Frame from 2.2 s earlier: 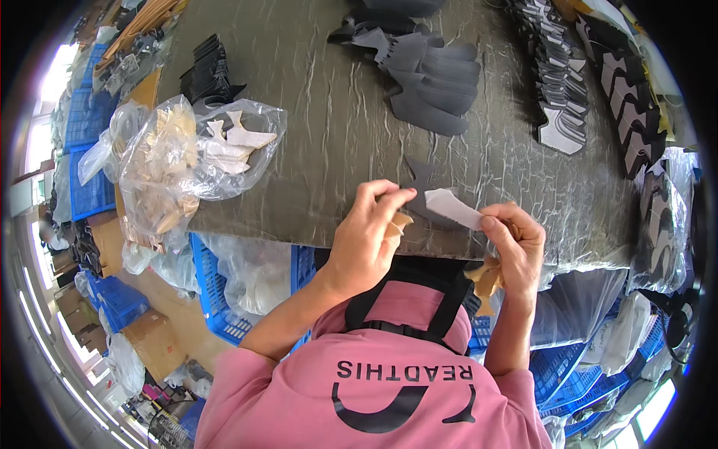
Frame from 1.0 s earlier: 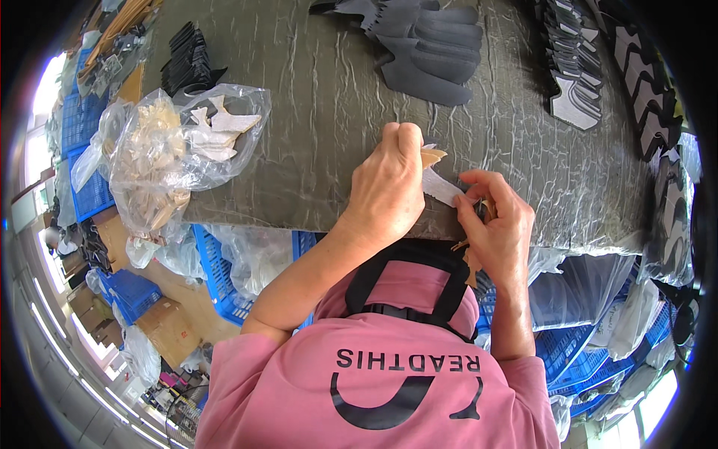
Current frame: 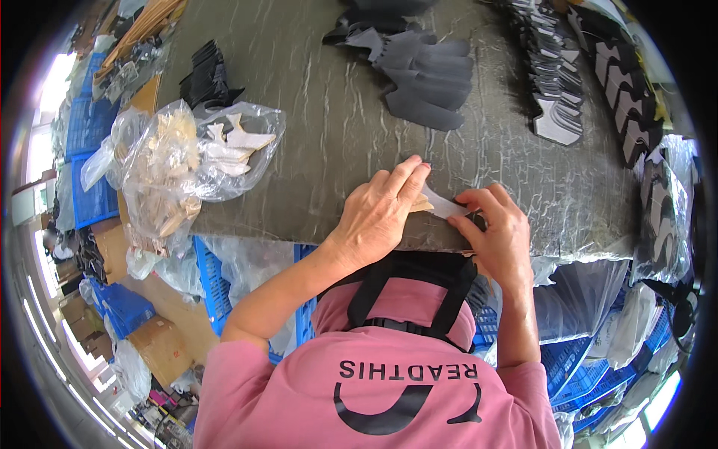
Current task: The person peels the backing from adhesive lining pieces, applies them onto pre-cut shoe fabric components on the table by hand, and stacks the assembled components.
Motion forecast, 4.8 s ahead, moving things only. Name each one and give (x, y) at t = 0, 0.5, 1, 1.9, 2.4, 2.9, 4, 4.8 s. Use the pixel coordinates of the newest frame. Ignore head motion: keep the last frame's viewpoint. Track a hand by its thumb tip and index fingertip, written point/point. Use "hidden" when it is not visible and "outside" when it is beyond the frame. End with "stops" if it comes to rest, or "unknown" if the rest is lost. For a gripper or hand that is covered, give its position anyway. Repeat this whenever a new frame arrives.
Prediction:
white adhesive lining piece: (443, 205) (528, 152) (547, 113) (554, 94) stops
dark shoe fabric piece: (478, 143) (531, 132) (545, 100) hidden hidden hidden hidden hidden
white adhesive lining piece: hidden hidden hidden (411, 186) (403, 178) (423, 172) (454, 181) (486, 175)
dark shoe fabric piece: (424, 111) (424, 111) (424, 111) (424, 111) (424, 111) (424, 111) (424, 111) (436, 180)
bunch of tan backing papers: (478, 263) (560, 224) (556, 184) (461, 237) (468, 262) (461, 289) (526, 233) (509, 251)
bunch of paper-backed lining pieces: (421, 204) (353, 185) (377, 192) (386, 189) (380, 200) (403, 216) (424, 200) (415, 211)
left hand: (401, 203)/(423, 174) (364, 175)/(374, 143) (380, 188)/(390, 184) (401, 189)/(402, 174) (410, 203)/(400, 191) (434, 224)/(423, 219) (426, 216)/(437, 202) (401, 207)/(419, 173)
right hand: (458, 216)/(465, 204) (549, 171)/(552, 162) (545, 132)/(564, 94) (431, 179)/(436, 173) (449, 201)/(455, 192) (422, 236)/(440, 231) (540, 176)/(545, 167) (517, 189)/(517, 186)

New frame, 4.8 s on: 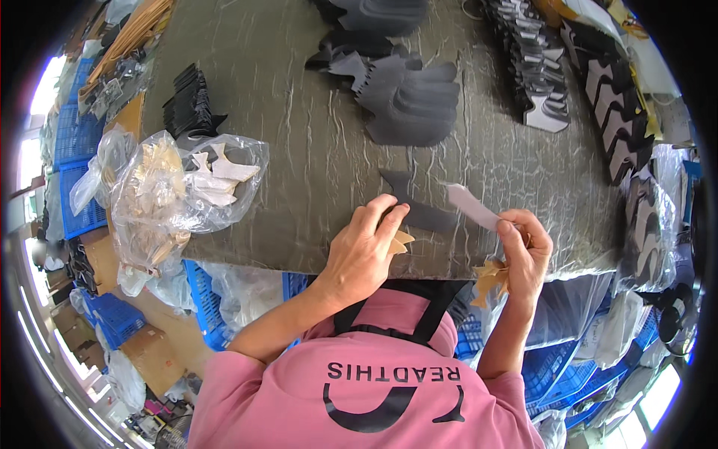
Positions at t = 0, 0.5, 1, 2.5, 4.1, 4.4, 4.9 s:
white adhesive lining piece: (471, 205) (412, 221) (417, 212) (567, 169) hidden hidden hidden
dark shoe fabric piece: (421, 211) (419, 206) (419, 206) (584, 171) (549, 134) stops
white adhesive lining piece: hidden hidden hidden hidden (415, 184) (406, 199) (418, 212)
bunch of tan backing papers: (490, 281) (450, 287) (445, 274) (536, 238) (435, 287) (441, 289) (435, 299)
bunch of paper-backed lining pieces: (399, 241) (376, 252) (393, 189) (352, 222) (393, 233) (388, 226) (386, 232)
left hand: (387, 236)/(404, 204) (384, 207)/(378, 196) (382, 199)/(380, 177) (354, 208)/(377, 193) (411, 248)/(415, 229) (400, 249)/(413, 230) (392, 243)/(408, 220)
right hand: (501, 221)/(501, 217) (444, 233)/(449, 219) (441, 220)/(451, 201) (555, 185)/(563, 181) (412, 252)/(429, 246) (425, 238)/(446, 240) (422, 254)/(436, 230)

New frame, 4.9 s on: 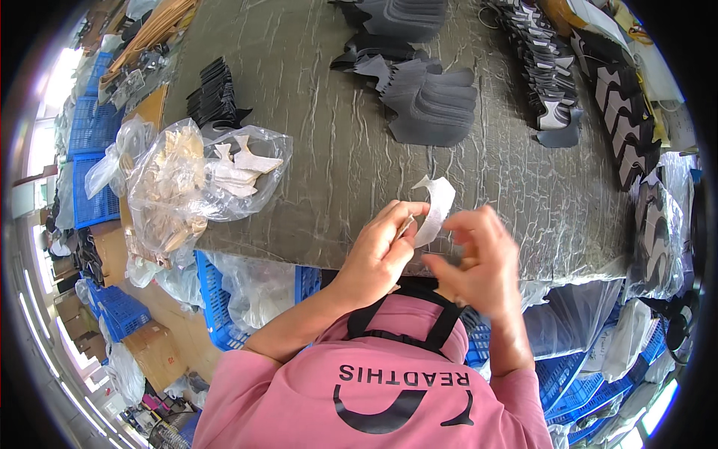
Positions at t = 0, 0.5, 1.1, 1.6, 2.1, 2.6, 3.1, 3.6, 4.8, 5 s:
white adhesive lining piece: (435, 209) (510, 186) (455, 256) (431, 242) (446, 246) (426, 236) (429, 236) (421, 232) (552, 147) (558, 136)
dark shoe fabric piece: hidden hidden (438, 218) (438, 218) (416, 234) (439, 224) (439, 224) (433, 223) (545, 132) (551, 132)
stack of dark shoe fabric pieces: (430, 104) (437, 114) (443, 147) stops
bunch of tan backing papers: (451, 294) (490, 273) (475, 314) (455, 302) (476, 306) (458, 289) (454, 279) (451, 276) (578, 212) (550, 211)
bunch of paper-backed lining pieces: (404, 228) (410, 120) (404, 235) (360, 225) (385, 252) (394, 224) (408, 224) (372, 222) (373, 245) (410, 227)
left hand: (410, 238)/(426, 217) (398, 122)/(413, 90) (419, 239)/(436, 226) (386, 222)/(391, 207) (391, 247)/(405, 225) (400, 226)/(398, 202) (399, 231)/(406, 189) (370, 227)/(374, 202) (374, 225)/(396, 212) (418, 231)/(415, 234)
right hand: (439, 250)/(453, 225) (497, 220)/(499, 214) (490, 268)/(476, 264) (452, 257)/(454, 253) (479, 256)/(480, 254) (458, 244)/(458, 236) (456, 237)/(462, 220) (457, 236)/(463, 230) (565, 156)/(566, 149) (545, 161)/(546, 153)

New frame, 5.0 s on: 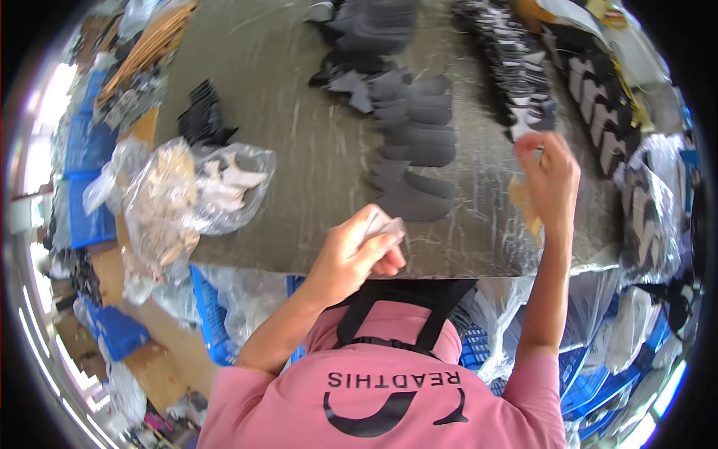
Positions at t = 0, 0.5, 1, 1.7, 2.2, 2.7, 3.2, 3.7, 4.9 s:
white adhesive lining piece: hidden (401, 231) (402, 230) (394, 199) (400, 224) (417, 236) (476, 244) (418, 280) (406, 241)
bunch of tan backing papers: (524, 203) (431, 271) (434, 277) (420, 291) (434, 299) (435, 311) (476, 310) (446, 324) (435, 289)
bunch of paper-backed lining pieces: (384, 230) (392, 232) (388, 240) (379, 246) (377, 248) (390, 261) (389, 269) (364, 261) (386, 229)
left hand: (391, 233)/(390, 237) (405, 237)/(396, 233) (405, 246)/(399, 227) (397, 259)/(396, 242) (390, 264)/(400, 247) (401, 268)/(410, 243) (374, 263)/(396, 238) (385, 261)/(395, 248) (378, 234)/(375, 195)
right hand: (514, 155)/(515, 146) (416, 235)/(423, 229) (417, 236)/(426, 230) (398, 261)/(413, 254) (416, 261)/(438, 256) (426, 274)/(438, 254) (478, 267)/(485, 256) (441, 292)/(440, 281) (435, 242)/(438, 235)

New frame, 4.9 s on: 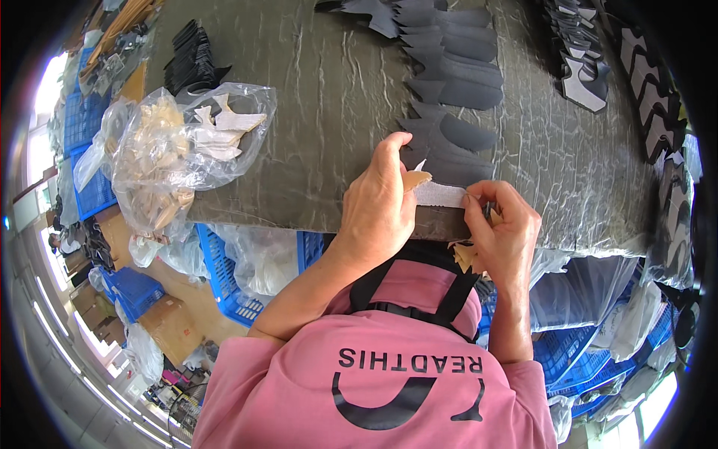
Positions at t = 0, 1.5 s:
bunch of paper-backed lining pieces: (416, 178) (428, 189)
left hand: (405, 184)/(406, 137) (401, 190)/(431, 152)
right hand: (473, 199)/(478, 192) (458, 201)/(466, 184)

